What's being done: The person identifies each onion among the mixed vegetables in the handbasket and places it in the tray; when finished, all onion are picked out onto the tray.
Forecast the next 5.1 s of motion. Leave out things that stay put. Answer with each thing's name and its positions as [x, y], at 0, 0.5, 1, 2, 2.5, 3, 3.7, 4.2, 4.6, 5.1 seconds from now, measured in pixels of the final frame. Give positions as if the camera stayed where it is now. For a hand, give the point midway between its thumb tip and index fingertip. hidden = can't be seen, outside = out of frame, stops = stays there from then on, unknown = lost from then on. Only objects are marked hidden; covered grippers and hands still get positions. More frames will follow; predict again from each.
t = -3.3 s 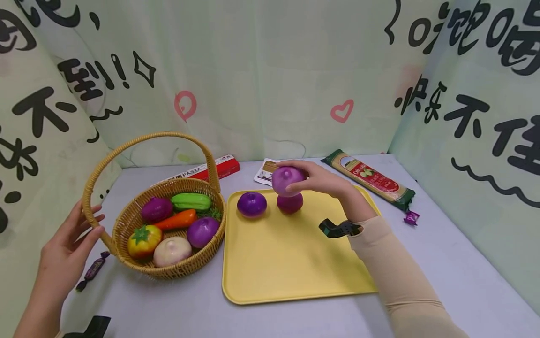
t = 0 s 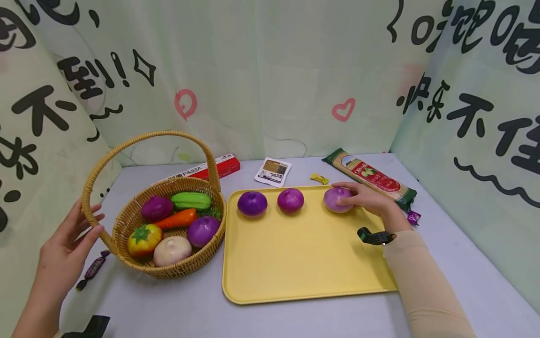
right hand: [340, 193] [339, 192] [342, 186] [344, 170] [328, 167] [309, 166] [280, 163] [254, 168] [231, 177] [203, 196]

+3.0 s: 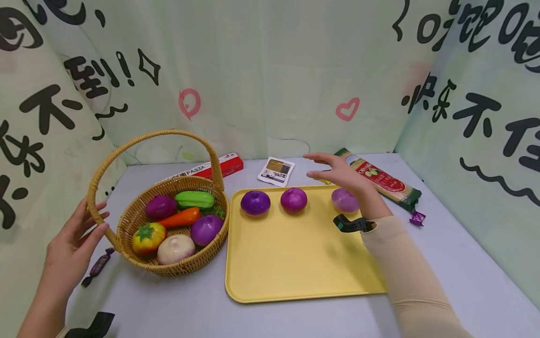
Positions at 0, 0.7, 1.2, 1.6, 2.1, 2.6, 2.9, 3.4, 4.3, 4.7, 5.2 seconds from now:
right hand: [312, 165] [283, 162] [257, 168] [235, 176] [207, 195] [201, 213] [199, 220] [198, 224] [199, 225] [193, 223] [202, 231]

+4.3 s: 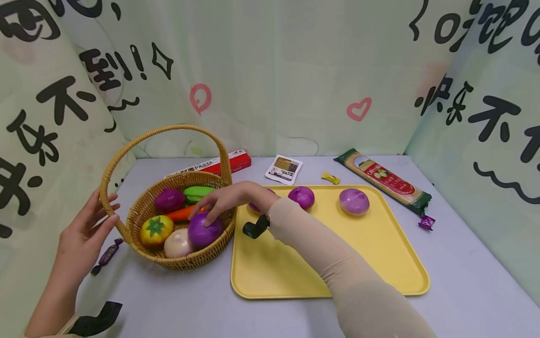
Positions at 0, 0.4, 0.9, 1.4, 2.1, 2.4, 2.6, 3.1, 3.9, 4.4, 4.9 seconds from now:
large purple onion: [205, 229] [204, 228] [205, 226] [204, 218] [219, 204] [228, 202] [231, 201] [238, 200] [258, 201] [264, 215] [264, 239]
right hand: [207, 220] [201, 218] [209, 226] [209, 218] [223, 204] [232, 201] [235, 200] [242, 199] [264, 200] [269, 213] [270, 236]

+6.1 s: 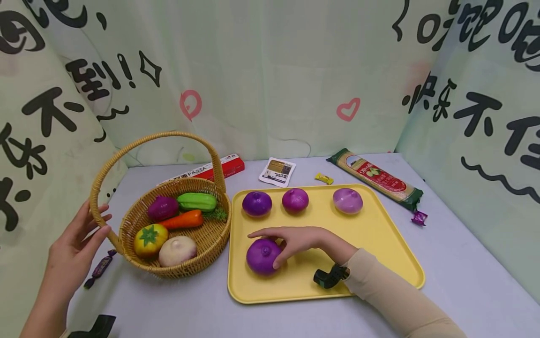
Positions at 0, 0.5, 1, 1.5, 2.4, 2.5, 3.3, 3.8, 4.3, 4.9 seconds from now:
right hand: [268, 248] [275, 238] [273, 228] [254, 214] [188, 219] [188, 219] [180, 235] [177, 244] [183, 243] [183, 246]

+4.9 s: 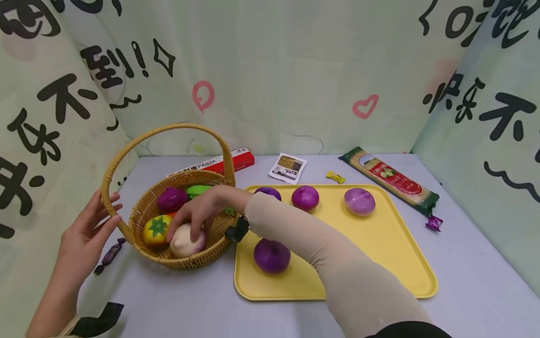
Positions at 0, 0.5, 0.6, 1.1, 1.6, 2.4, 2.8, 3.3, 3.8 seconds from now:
white onion: [187, 240] [185, 235] [184, 232] [191, 227] [198, 222] [224, 211] [245, 207] [269, 203] [292, 201]
right hand: [192, 239] [191, 235] [190, 232] [196, 227] [202, 222] [228, 211] [251, 205] [274, 201] [297, 199]

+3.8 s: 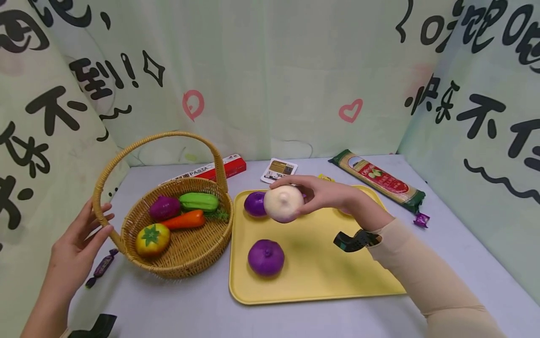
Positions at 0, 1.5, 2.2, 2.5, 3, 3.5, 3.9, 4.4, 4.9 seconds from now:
white onion: [284, 203] [308, 250] stops
right hand: [288, 200] [313, 243] [315, 244] [321, 236] [326, 222] [325, 202] [304, 189] [258, 183] [212, 182]

